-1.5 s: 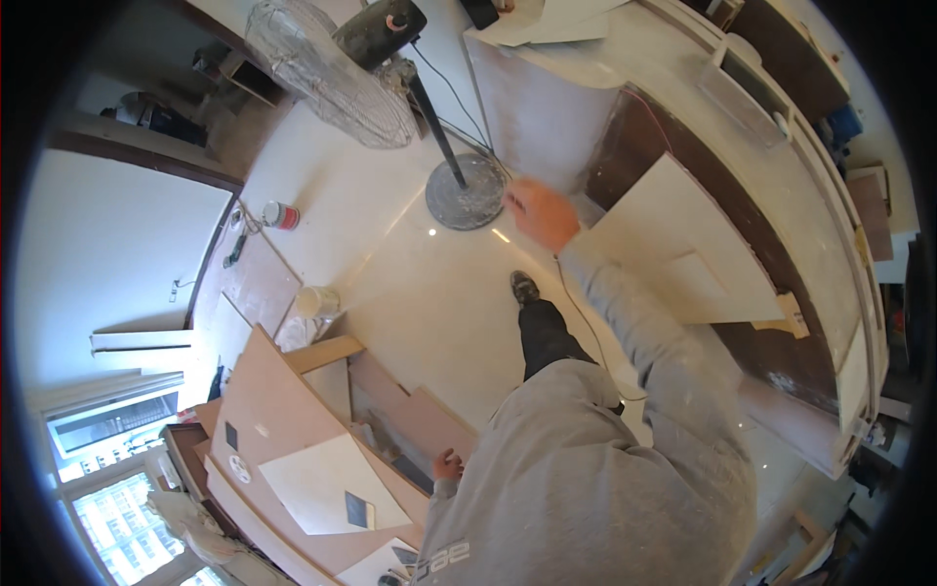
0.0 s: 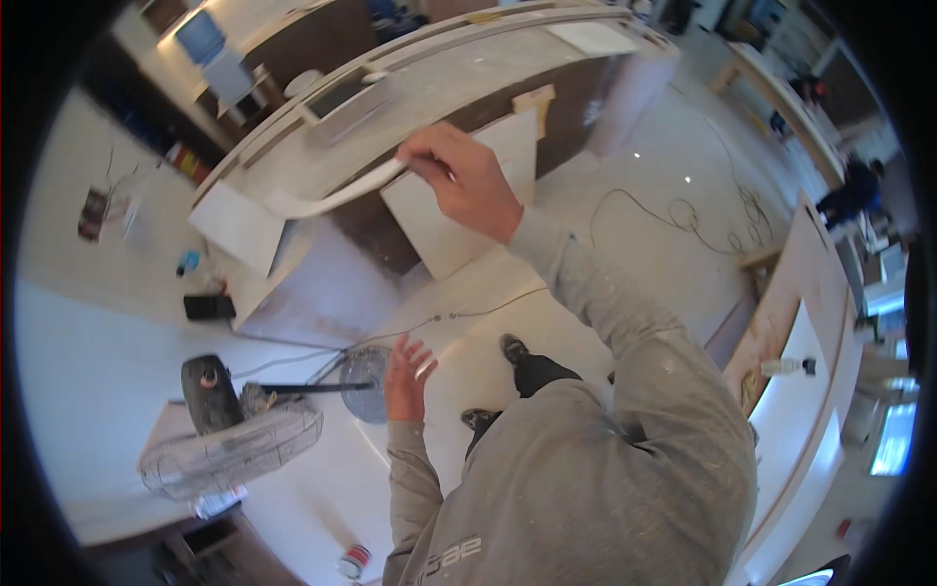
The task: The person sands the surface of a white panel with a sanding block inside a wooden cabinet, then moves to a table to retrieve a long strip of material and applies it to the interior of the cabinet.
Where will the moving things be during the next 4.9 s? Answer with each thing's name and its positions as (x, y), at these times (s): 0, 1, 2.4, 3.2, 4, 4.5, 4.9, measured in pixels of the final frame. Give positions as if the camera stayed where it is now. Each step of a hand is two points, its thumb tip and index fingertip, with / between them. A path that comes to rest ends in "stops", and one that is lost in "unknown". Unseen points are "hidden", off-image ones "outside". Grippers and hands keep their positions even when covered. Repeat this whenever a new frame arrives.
long white laminate strip: (337, 196) (712, 166) (717, 201) (757, 158) (756, 127) (755, 106) (758, 101)
left hand: (399, 356)/(407, 337) (666, 70)/(673, 71) (726, 169)/(720, 171) (764, 140)/(757, 154) (750, 106)/(743, 114) (751, 96)/(747, 103) (746, 80)/(744, 91)
right hand: (420, 166)/(411, 154) (776, 255)/(769, 251) (728, 211)/(725, 209) (773, 161)/(769, 166) (762, 102)/(758, 112) (781, 105)/(775, 111) (767, 90)/(767, 91)

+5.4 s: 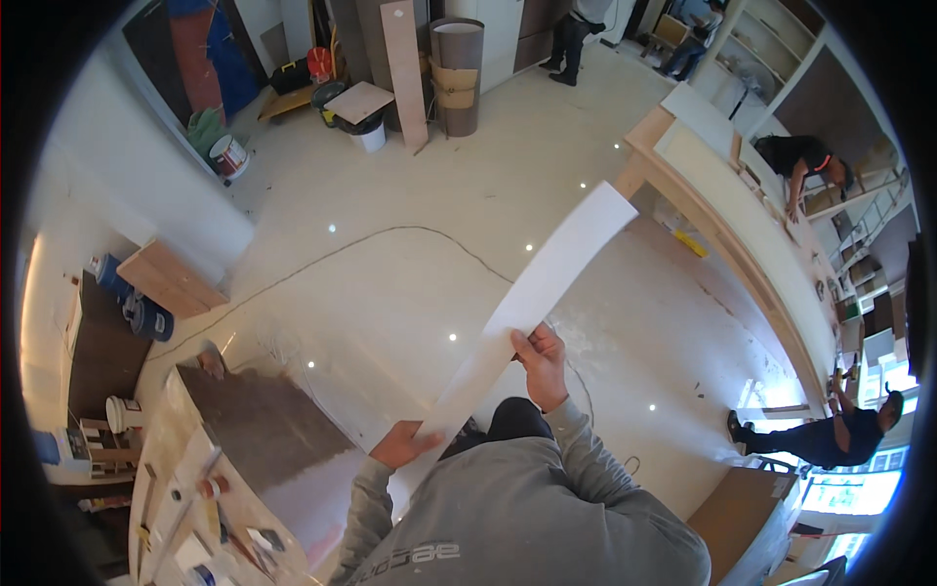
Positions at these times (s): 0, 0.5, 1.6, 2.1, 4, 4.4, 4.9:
long white laminate strip: (505, 330) (414, 178) (186, 141) (108, 249) (117, 447) (127, 473) (168, 522)
left hand: (437, 425)/(447, 434) (362, 340)/(351, 339) (195, 253)/(192, 251) (106, 250)/(101, 256) (124, 462)/(127, 462) (144, 488)/(148, 485) (203, 536)/(206, 537)
right hand: (516, 332)/(509, 322) (437, 145)/(435, 140) (176, 110)/(177, 111) (115, 239)/(113, 239) (97, 407)/(100, 412) (102, 442)/(108, 451) (130, 484)/(142, 498)

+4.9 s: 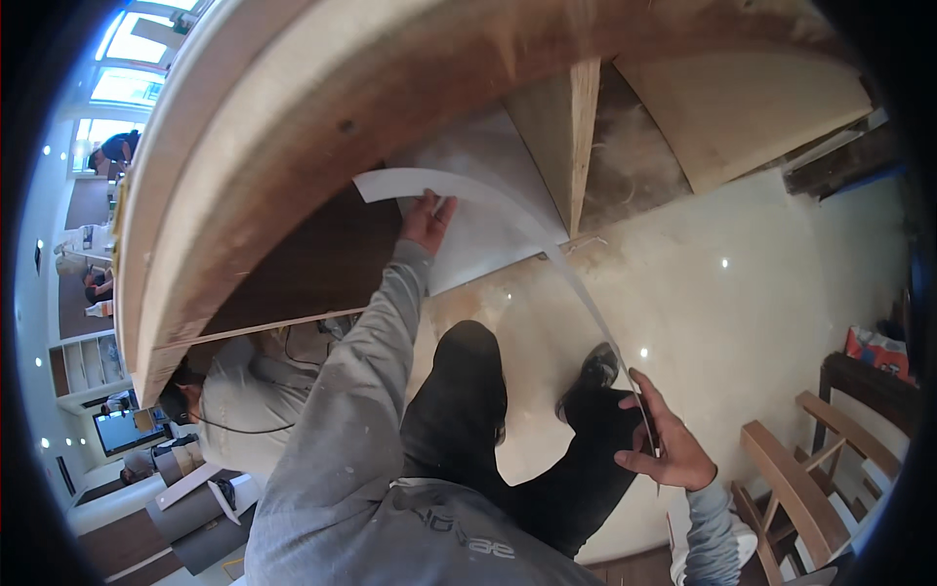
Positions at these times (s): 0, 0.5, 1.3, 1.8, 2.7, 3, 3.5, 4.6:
long white laminate strip: (545, 242) (513, 129) (430, 60) (329, 21) (370, 23) (368, 13) outside outside
left hand: (424, 192)/(424, 188) (372, 114)/(373, 111) (282, 54)/(299, 48) (218, 55)/(238, 41) (230, 30)/(236, 26) (238, 26)/(242, 22) (218, 28)/(231, 23) (222, 58)/(197, 58)
right hand: (618, 460)/(634, 374) (546, 306)/(583, 257) (451, 239)/(486, 172) (410, 162)/(457, 120) (360, 184)/(406, 126) (361, 182)/(407, 120) (368, 149)/(412, 88) (344, 145)/(393, 78)

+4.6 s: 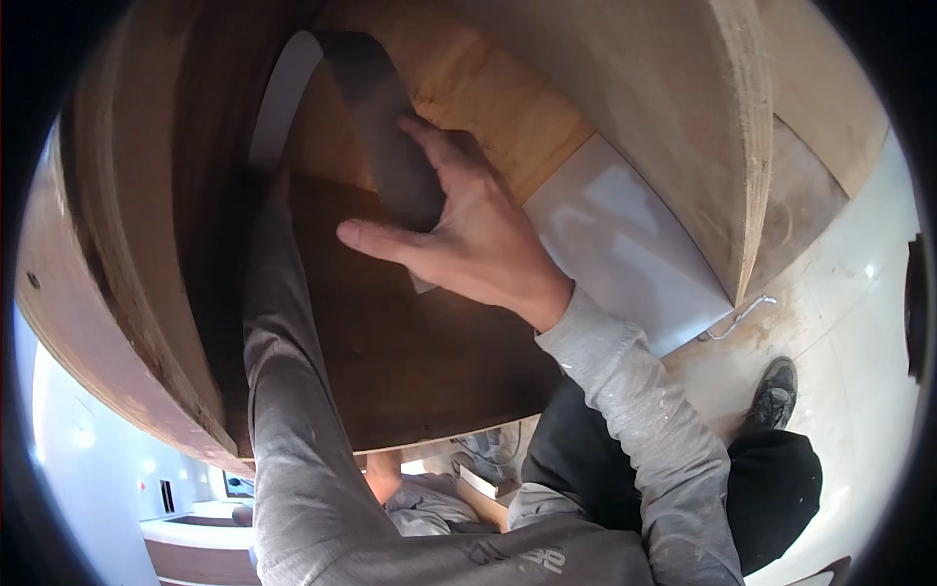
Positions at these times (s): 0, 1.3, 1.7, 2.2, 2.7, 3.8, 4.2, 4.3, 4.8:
long white laminate strip: (315, 44) (315, 7) (290, 54) (289, 48) outside (348, 6) (452, 65) (475, 122) (617, 270)
left hand: (292, 160)/(271, 163) (306, 141)/(251, 135) (291, 157)/(248, 151) (274, 164)/(271, 155) (288, 170)/(276, 164) (316, 158)/(263, 154) (455, 179)/(403, 147) (488, 208)/(441, 179) (618, 349)/(611, 327)
right hand: (356, 238)/(423, 131) (315, 79)/(337, 65) (318, 65)/(365, 18) (358, 48)/(357, 51) (342, 49)/(372, 51) (353, 112)/(415, 38) (489, 137)/(511, 125) (541, 166)/(548, 172) (699, 298)/(693, 314)

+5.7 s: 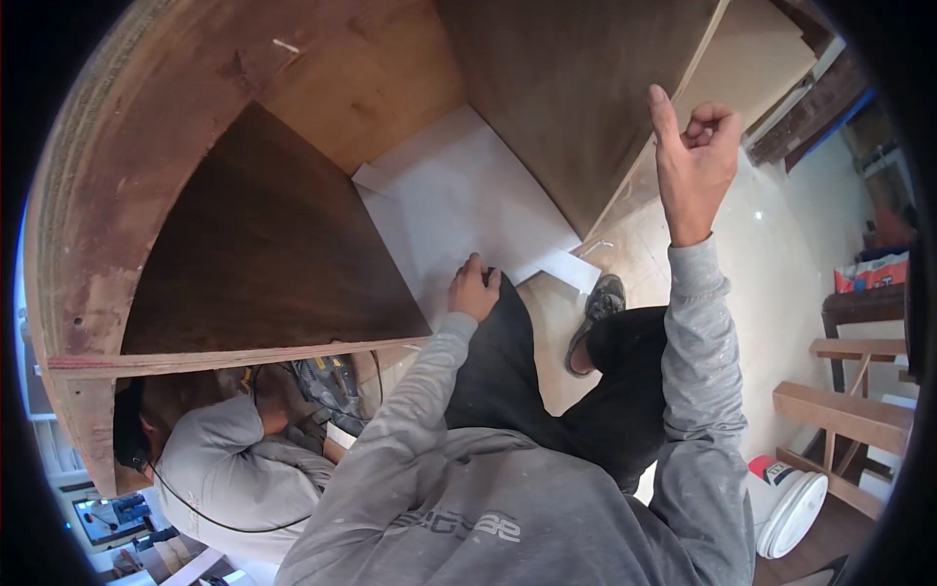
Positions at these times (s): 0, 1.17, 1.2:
left hand: (496, 273)/(485, 267) (535, 342)/(536, 308) (533, 347)/(536, 311)
right hand: (651, 94)/(677, 117) (604, 394)/(595, 362) (606, 415)/(593, 383)

